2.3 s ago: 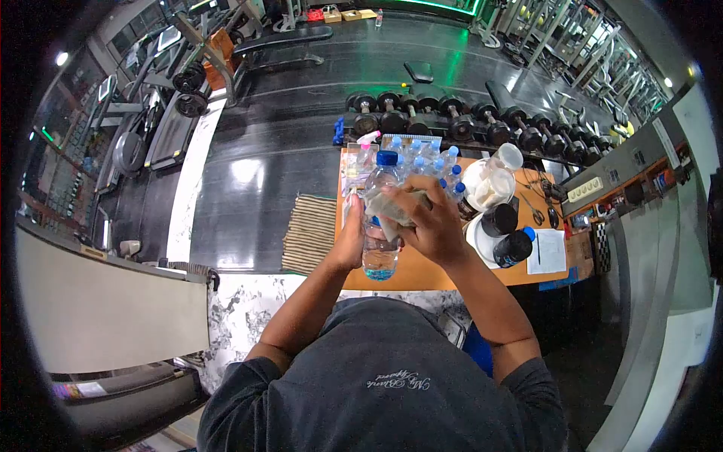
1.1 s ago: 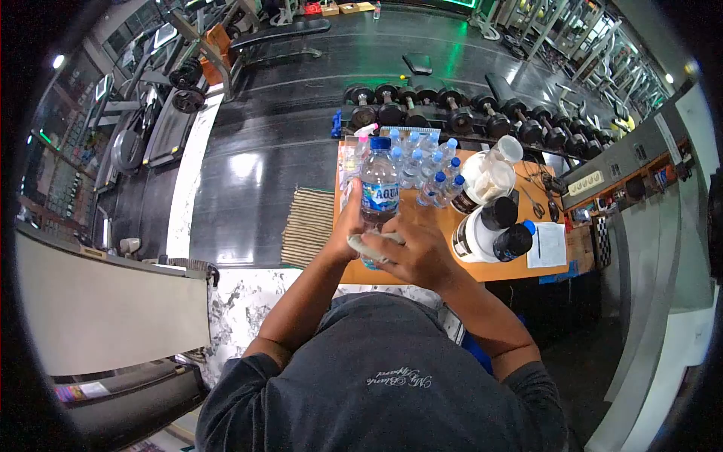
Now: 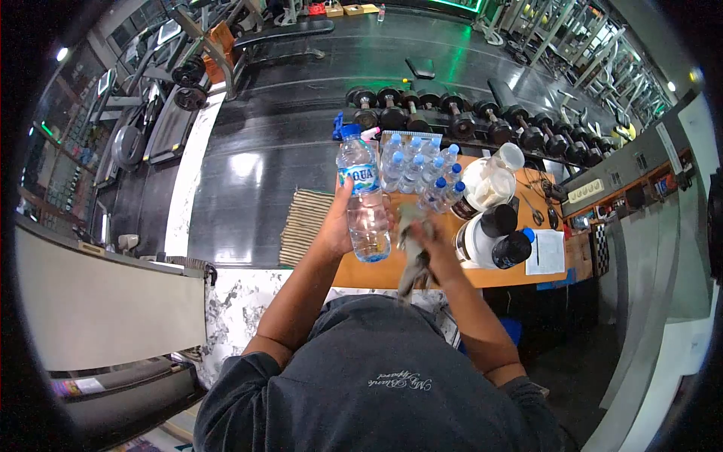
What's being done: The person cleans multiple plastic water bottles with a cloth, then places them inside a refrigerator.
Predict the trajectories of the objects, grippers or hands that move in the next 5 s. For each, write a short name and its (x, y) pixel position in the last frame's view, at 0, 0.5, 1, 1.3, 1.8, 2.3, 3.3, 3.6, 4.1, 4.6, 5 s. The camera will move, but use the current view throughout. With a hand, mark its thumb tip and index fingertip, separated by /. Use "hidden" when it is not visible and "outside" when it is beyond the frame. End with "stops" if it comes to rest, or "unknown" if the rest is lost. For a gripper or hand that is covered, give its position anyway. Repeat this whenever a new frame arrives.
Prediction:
clear water bottle with dark blue cap: (363, 197) (377, 198) (375, 215) (371, 231) (366, 216) (367, 209) (370, 212) (386, 211) (375, 216) (368, 222) (366, 221)
gray cleaning cloth: (413, 251) (406, 259) (418, 168) (357, 207) (376, 208) (385, 223) (395, 303) (399, 300) (439, 196) (380, 185) (379, 202)
left hand: (336, 176)/(382, 189) (350, 174)/(384, 176) (344, 179)/(391, 195) (335, 177)/(383, 180) (337, 181)/(376, 193) (334, 174)/(385, 184) (335, 177)/(387, 185) (357, 176)/(392, 183) (350, 184)/(388, 195) (334, 191)/(383, 207) (333, 188)/(380, 202)
right hand: (412, 225)/(415, 214) (383, 254)/(398, 233) (417, 164)/(423, 137) (356, 227)/(350, 199) (369, 227)/(361, 199) (376, 242)/(374, 216) (391, 270)/(370, 262) (387, 272)/(382, 247) (448, 176)/(452, 156) (388, 193)/(380, 162) (381, 212)/(378, 181)

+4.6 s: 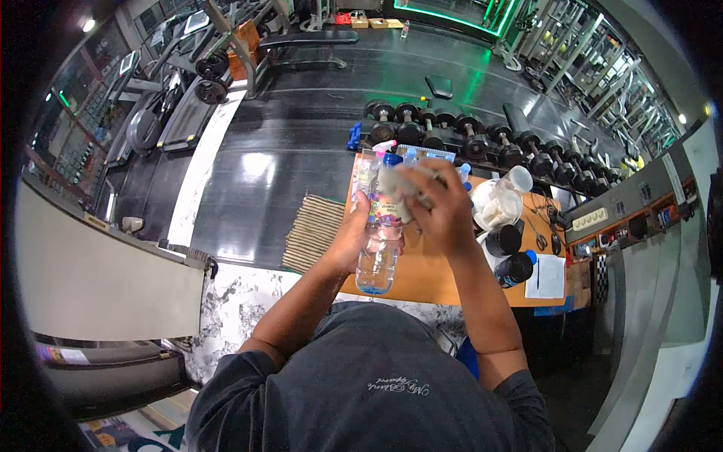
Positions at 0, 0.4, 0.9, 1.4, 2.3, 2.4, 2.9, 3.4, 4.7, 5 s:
clear water bottle with dark blue cap: (383, 225) (381, 224) (381, 213) (378, 210) (387, 198) (382, 198) (396, 228) (377, 224) (389, 213) (385, 223)
gray cleaning cloth: (400, 189) (397, 205) (386, 236) (371, 283) (396, 285) (390, 292) (422, 170) (394, 210) (419, 273) (451, 205)
left hand: (354, 191)/(397, 212) (353, 188)/(395, 207) (352, 178)/(393, 191) (352, 177)/(391, 191) (356, 169)/(392, 176) (355, 169)/(395, 184) (369, 188)/(411, 213) (350, 183)/(392, 198) (383, 193)/(401, 206) (365, 189)/(407, 207)
right hand: (406, 197)/(403, 167) (398, 214)/(398, 185) (385, 245)/(386, 219) (373, 298)/(370, 276) (384, 261)/(389, 258) (376, 271)/(388, 259) (423, 151)/(432, 133) (389, 206)/(393, 182) (414, 259)/(419, 241) (472, 179)/(467, 173)

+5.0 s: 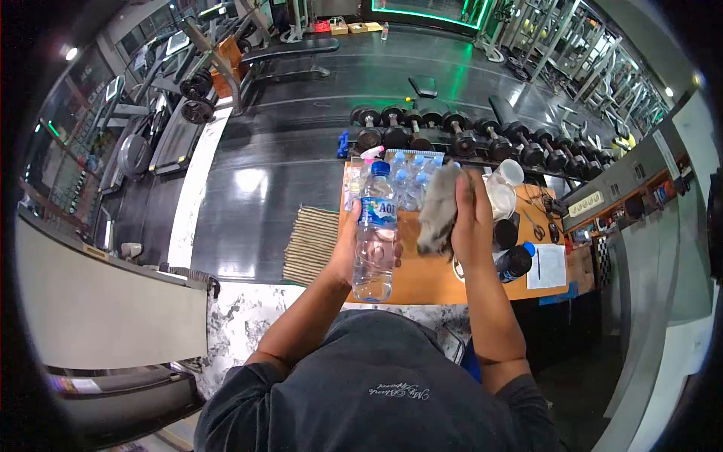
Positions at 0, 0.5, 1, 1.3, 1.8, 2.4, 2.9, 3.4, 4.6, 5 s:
clear water bottle with dark blue cap: (376, 233) (375, 249) (368, 224) (371, 254) (373, 210) (378, 226) (380, 271) (377, 215) (356, 234) (331, 254)
gray cleaning cloth: (438, 210) (365, 216) (371, 230) (354, 224) (350, 269) (403, 254) (355, 223) (363, 249) (402, 268) (340, 294)
left hand: (353, 201)/(396, 215) (350, 207)/(386, 215) (342, 189)/(382, 202) (345, 188)/(386, 200) (341, 187)/(385, 199) (353, 201)/(391, 210) (356, 216)/(391, 217) (348, 197)/(391, 207) (328, 203)/(374, 216) (321, 218)/(348, 251)
right hand: (457, 182)/(452, 176) (367, 226)/(366, 199) (374, 234)/(373, 211) (356, 238)/(354, 209) (357, 282)/(348, 254) (402, 244)/(412, 227) (359, 231)/(357, 206) (360, 257)/(366, 235) (413, 246)/(409, 237) (360, 276)/(355, 265)

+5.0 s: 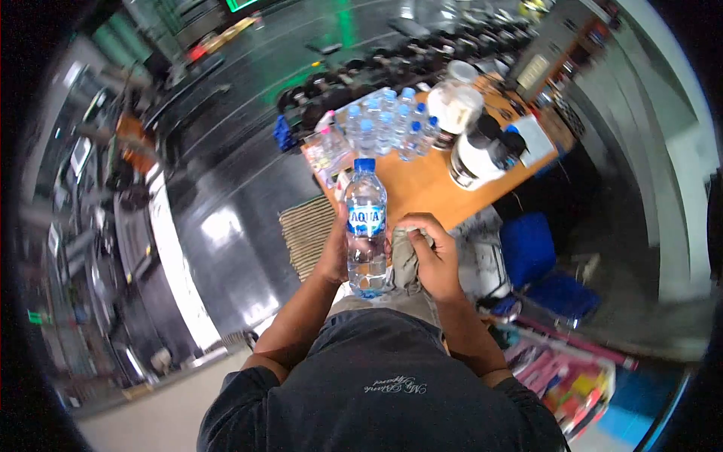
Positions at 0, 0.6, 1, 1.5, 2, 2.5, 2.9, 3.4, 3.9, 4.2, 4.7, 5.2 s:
clear water bottle with dark blue cap: (366, 229) (432, 327) (399, 409) (372, 407) (403, 380) (425, 407) (452, 404) (452, 401) (452, 398) (452, 398) hidden hidden
gray cleaning cloth: (406, 259) (432, 423) outside outside (405, 386) (410, 385) (431, 391) (437, 398) (426, 391) (398, 379) (378, 420) (401, 416)
left hand: (335, 201)/(381, 215) (465, 357)/(465, 379) outside outside/(401, 449) (410, 375)/(423, 376) (411, 378)/(427, 385) (432, 391)/(444, 393) (434, 403)/(444, 404) (432, 388)/(442, 388) (410, 367)/(420, 366) (401, 369)/(408, 367) (404, 351)/(411, 348)
right hand: (413, 231)/(402, 223) (465, 403)/(454, 403) outside outside (415, 381)/(423, 388) (423, 386)/(427, 395) (445, 395)/(446, 402) (451, 402)/(450, 406) (438, 395)/(437, 402) (408, 378)/(410, 382) (402, 418)/(403, 411) (429, 407)/(425, 404)

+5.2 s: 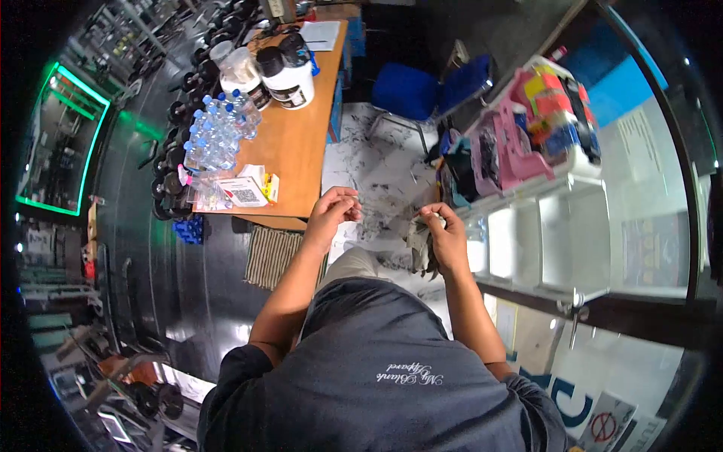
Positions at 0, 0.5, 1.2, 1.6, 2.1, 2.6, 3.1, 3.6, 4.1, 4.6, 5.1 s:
gray cleaning cloth: (421, 245) (330, 137) (249, 104) (250, 110) (260, 78) (251, 57) (222, 83) (232, 89) (212, 84) (209, 80) (216, 88)
clear water bottle with dark blue cap: (245, 128) (245, 128) (247, 132) (249, 137) (265, 131) (278, 147) (280, 157) (279, 153) (272, 155) stops
left hand: (350, 200)/(355, 194) (275, 154)/(281, 151) (257, 133)/(259, 132) (265, 144)/(267, 142) (267, 124)/(249, 136) (275, 105)/(247, 110) (274, 114)/(246, 114) (267, 116)/(239, 118) (259, 104)/(239, 107) (246, 95)/(235, 105) (204, 138)/(232, 109)
right hand: (424, 211)/(422, 215) (310, 112)/(320, 121) (225, 107)/(220, 100) (227, 114)/(224, 110) (237, 93)/(235, 90) (222, 56)/(227, 67) (238, 84)/(207, 90) (225, 95)/(215, 96) (206, 79)/(194, 92) (211, 82)/(193, 82) (224, 96)/(200, 87)

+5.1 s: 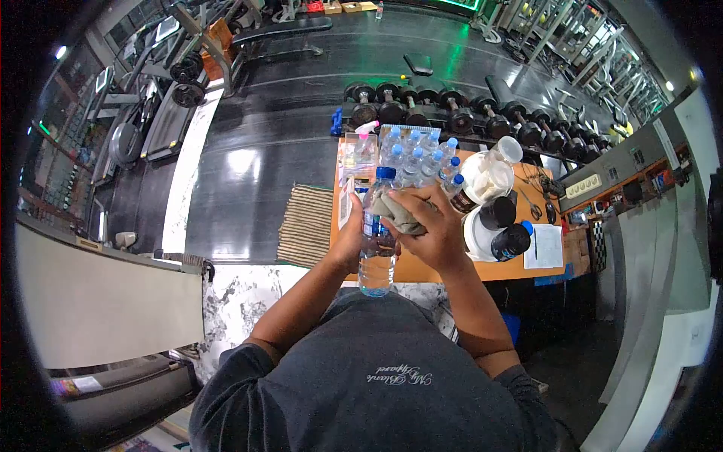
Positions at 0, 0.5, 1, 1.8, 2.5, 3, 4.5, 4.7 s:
gray cleaning cloth: (396, 212) (384, 218) (394, 211) (378, 242) (374, 251) (422, 241) (390, 176) (361, 220)
clear water bottle with dark blue cap: (378, 234) (378, 235) (374, 223) (369, 204) (366, 199) (365, 207) (373, 225) (368, 230)
left hand: (350, 193)/(396, 216) (354, 188)/(393, 206) (354, 184)/(392, 208) (345, 170)/(381, 182) (333, 164)/(380, 180) (353, 180)/(380, 191) (356, 186)/(389, 209) (346, 180)/(382, 196)
right hand: (387, 224)/(393, 190) (382, 228)/(388, 199) (383, 220)/(392, 193) (373, 257)/(374, 226) (370, 266)/(367, 231) (447, 217)/(430, 209) (400, 191)/(392, 157) (375, 231)/(355, 207)

